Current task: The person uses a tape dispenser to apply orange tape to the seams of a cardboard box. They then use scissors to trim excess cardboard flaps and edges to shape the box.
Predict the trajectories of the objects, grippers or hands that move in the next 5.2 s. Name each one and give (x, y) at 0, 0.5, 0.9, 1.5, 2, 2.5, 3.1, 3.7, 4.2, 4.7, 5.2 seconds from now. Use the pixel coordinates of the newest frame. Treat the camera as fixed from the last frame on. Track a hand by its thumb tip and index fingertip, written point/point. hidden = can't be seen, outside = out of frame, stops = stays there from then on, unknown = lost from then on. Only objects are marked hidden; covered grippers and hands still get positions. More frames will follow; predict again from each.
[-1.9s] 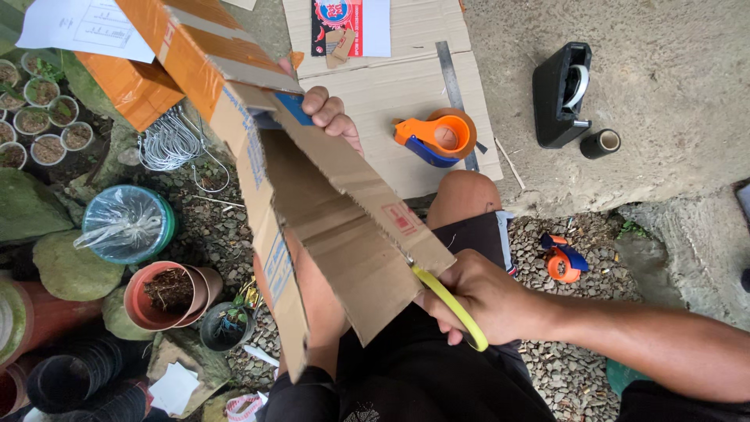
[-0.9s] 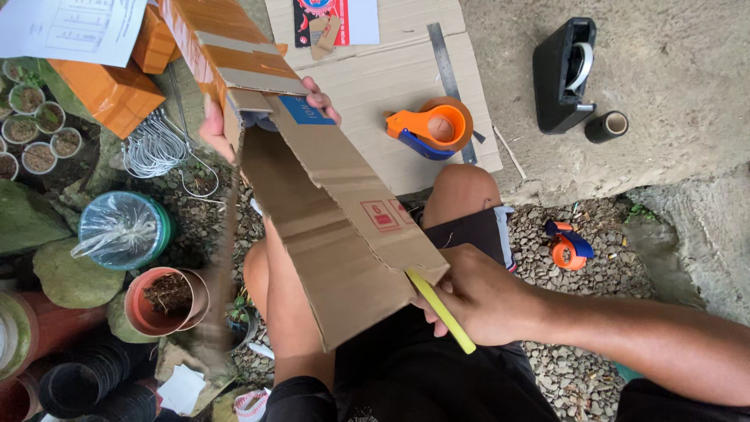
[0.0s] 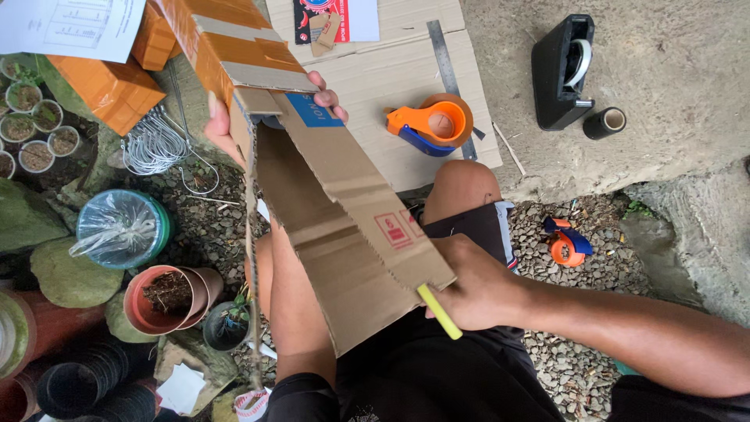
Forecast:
long cardboard box with orange tape: (293, 123) (302, 126) (300, 128) (299, 130) (296, 129) (294, 130) (306, 131) (311, 124) (306, 132) (312, 128) (294, 86)
yellow-handled scissors: (434, 305) (442, 303) (443, 305) (444, 307) (441, 319) (439, 321) (446, 311) (439, 297) (440, 283) (440, 270) (441, 256)
left hand: (208, 108)/(283, 57) (215, 109)/(291, 61) (210, 115)/(289, 67) (212, 122)/(290, 73) (210, 126)/(284, 79) (207, 125)/(286, 68) (217, 121)/(295, 77) (221, 115)/(303, 78) (208, 118)/(294, 69) (215, 115)/(294, 65) (242, 113)/(299, 71)
right hand: (419, 281)/(415, 281) (420, 303)/(413, 282) (419, 298)/(413, 296) (410, 316)/(400, 280) (409, 324)/(397, 284) (404, 320)/(389, 278) (417, 302)/(406, 266) (425, 266)/(407, 236) (426, 269)/(407, 233) (406, 273)/(397, 265) (432, 270)/(435, 275)

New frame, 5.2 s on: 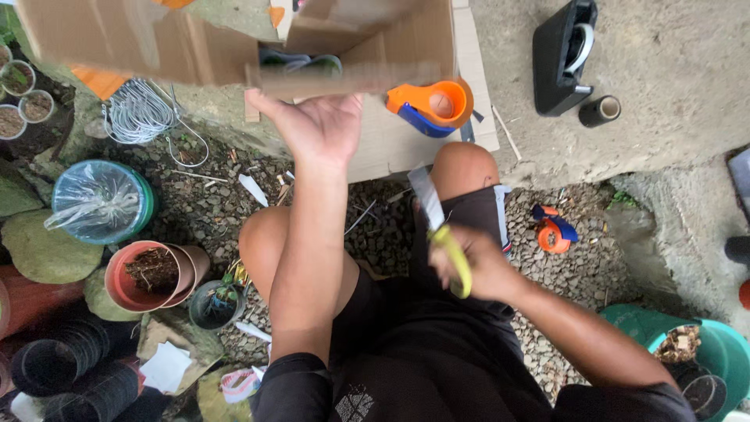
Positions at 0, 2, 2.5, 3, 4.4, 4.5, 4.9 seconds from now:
long cardboard box with orange tape: (299, 53) hidden (401, 103) (439, 183) (440, 180) (447, 179) (539, 99)
yellow-handled scissors: (441, 234) hidden outside (553, 108) (551, 105) (560, 99) (614, 96)
left hand: (242, 79)/(304, 37) (334, 99)/(258, 49) (384, 152)/(362, 94) (424, 213)/(364, 142) (434, 158)/(422, 113) (426, 148)/(426, 119) (518, 164)/(526, 98)

